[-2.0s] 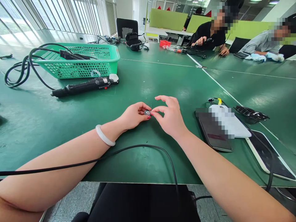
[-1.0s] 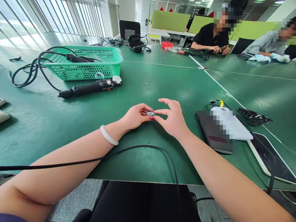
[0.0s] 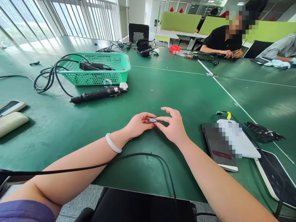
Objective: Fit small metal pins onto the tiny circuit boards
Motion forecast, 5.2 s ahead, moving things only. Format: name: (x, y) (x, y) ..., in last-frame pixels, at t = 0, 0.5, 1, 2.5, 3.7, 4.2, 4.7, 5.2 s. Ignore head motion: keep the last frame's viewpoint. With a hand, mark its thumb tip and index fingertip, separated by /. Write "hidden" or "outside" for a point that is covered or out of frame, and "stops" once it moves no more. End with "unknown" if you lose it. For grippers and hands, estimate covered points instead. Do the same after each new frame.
tiny circuit board: (153, 120) (155, 117) (157, 115) (149, 119) hidden hidden hidden hidden
tiny circuit board: hidden hidden hidden hidden (98, 112) (148, 122) (153, 114) (151, 116)
left hand: (154, 127)/(156, 119) (154, 127)/(154, 111) (156, 129)/(158, 116) (151, 118)/(155, 117) (104, 114)/(104, 109) (150, 123)/(152, 120) (155, 113)/(156, 113) (152, 114)/(155, 112)
right hand: (156, 122)/(154, 120) (158, 119)/(158, 117) (159, 118)/(159, 115) (152, 122)/(153, 122) (164, 119)/(164, 114) (164, 121)/(161, 116) (158, 126)/(156, 122) (161, 119)/(159, 120)

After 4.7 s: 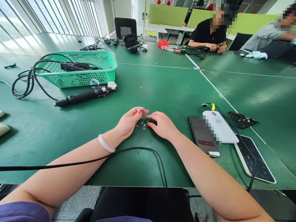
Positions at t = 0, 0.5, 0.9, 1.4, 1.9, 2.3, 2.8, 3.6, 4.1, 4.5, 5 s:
tiny circuit board: (141, 112) (139, 114) (142, 115) (142, 116) (143, 117) (142, 116) (134, 111) (140, 116) (140, 117) stops
left hand: (142, 110)/(144, 111) (140, 112)/(143, 110) (144, 118)/(146, 110) (146, 121)/(147, 112) (146, 122)/(147, 111) (144, 117)/(148, 111) (136, 111)/(137, 107) (143, 116)/(141, 113) (144, 116)/(141, 115) stops
right hand: (148, 123)/(145, 119) (149, 116)/(148, 117) (146, 115)/(145, 114) (147, 115)/(145, 114) (146, 116)/(145, 114) (145, 116)/(144, 115) (143, 123)/(141, 123) (146, 117)/(141, 117) stops

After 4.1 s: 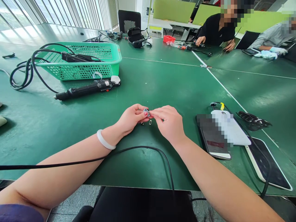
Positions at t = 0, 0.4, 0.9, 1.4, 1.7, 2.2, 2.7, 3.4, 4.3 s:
tiny circuit board: (147, 113) (147, 113) (148, 114) (148, 115) (147, 112) (140, 106) (142, 108) (148, 114) (142, 106)
left hand: (151, 112)/(147, 111) (150, 112)/(147, 110) (151, 114)/(148, 112) (148, 114)/(149, 113) (145, 112)/(147, 110) (140, 106)/(139, 104) (144, 109)/(142, 106) (153, 116)/(149, 112) (140, 107)/(141, 103)
right hand: (156, 113)/(147, 114) (154, 113)/(147, 114) (155, 114)/(150, 116) (156, 114)/(149, 115) (156, 113)/(149, 109) (142, 125)/(141, 122) (153, 115)/(150, 120) (152, 112)/(148, 114) (145, 118)/(145, 118)

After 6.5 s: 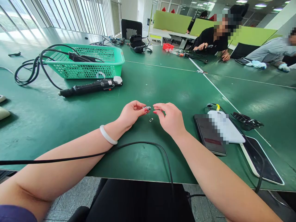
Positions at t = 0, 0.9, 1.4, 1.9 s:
small metal clip pin: (151, 120) (152, 119) (153, 119) (159, 114)
right hand: (156, 111)/(152, 108) (157, 119)/(153, 122) (157, 118)/(155, 120) (164, 112)/(161, 116)

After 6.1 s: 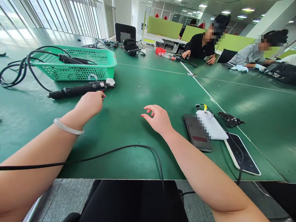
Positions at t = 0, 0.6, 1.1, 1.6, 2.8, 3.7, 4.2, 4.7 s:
tiny circuit board: hidden hidden hidden hidden (144, 112) (146, 112) (139, 109) (142, 111)
left hand: (106, 104)/(109, 101) (100, 107)/(103, 105) (107, 101)/(107, 100) (139, 98)/(142, 97) (146, 116)/(152, 109) (145, 117)/(151, 108) (139, 110)/(142, 106) (142, 110)/(145, 108)
right hand: (143, 115)/(143, 110) (146, 114)/(145, 110) (147, 113)/(145, 111) (155, 112)/(150, 112) (150, 111)/(147, 113) (149, 112)/(148, 113) (152, 113)/(150, 116) (151, 111)/(148, 114)

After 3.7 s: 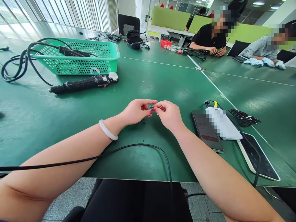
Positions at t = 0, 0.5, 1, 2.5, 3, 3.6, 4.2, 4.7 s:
tiny circuit board: (151, 107) (143, 104) (147, 107) hidden (144, 105) (147, 106) (143, 105) (145, 107)
left hand: (150, 113)/(157, 103) (143, 105)/(146, 101) (146, 106)/(150, 104) (139, 104)/(149, 102) (144, 107)/(147, 102) (149, 110)/(149, 104) (144, 108)/(144, 102) (146, 111)/(146, 104)
right hand: (154, 107)/(153, 109) (157, 109)/(155, 112) (157, 106)/(153, 110) (151, 114)/(148, 113) (152, 109)/(150, 111) (150, 105)/(152, 109) (148, 107)/(146, 109) (151, 105)/(146, 107)

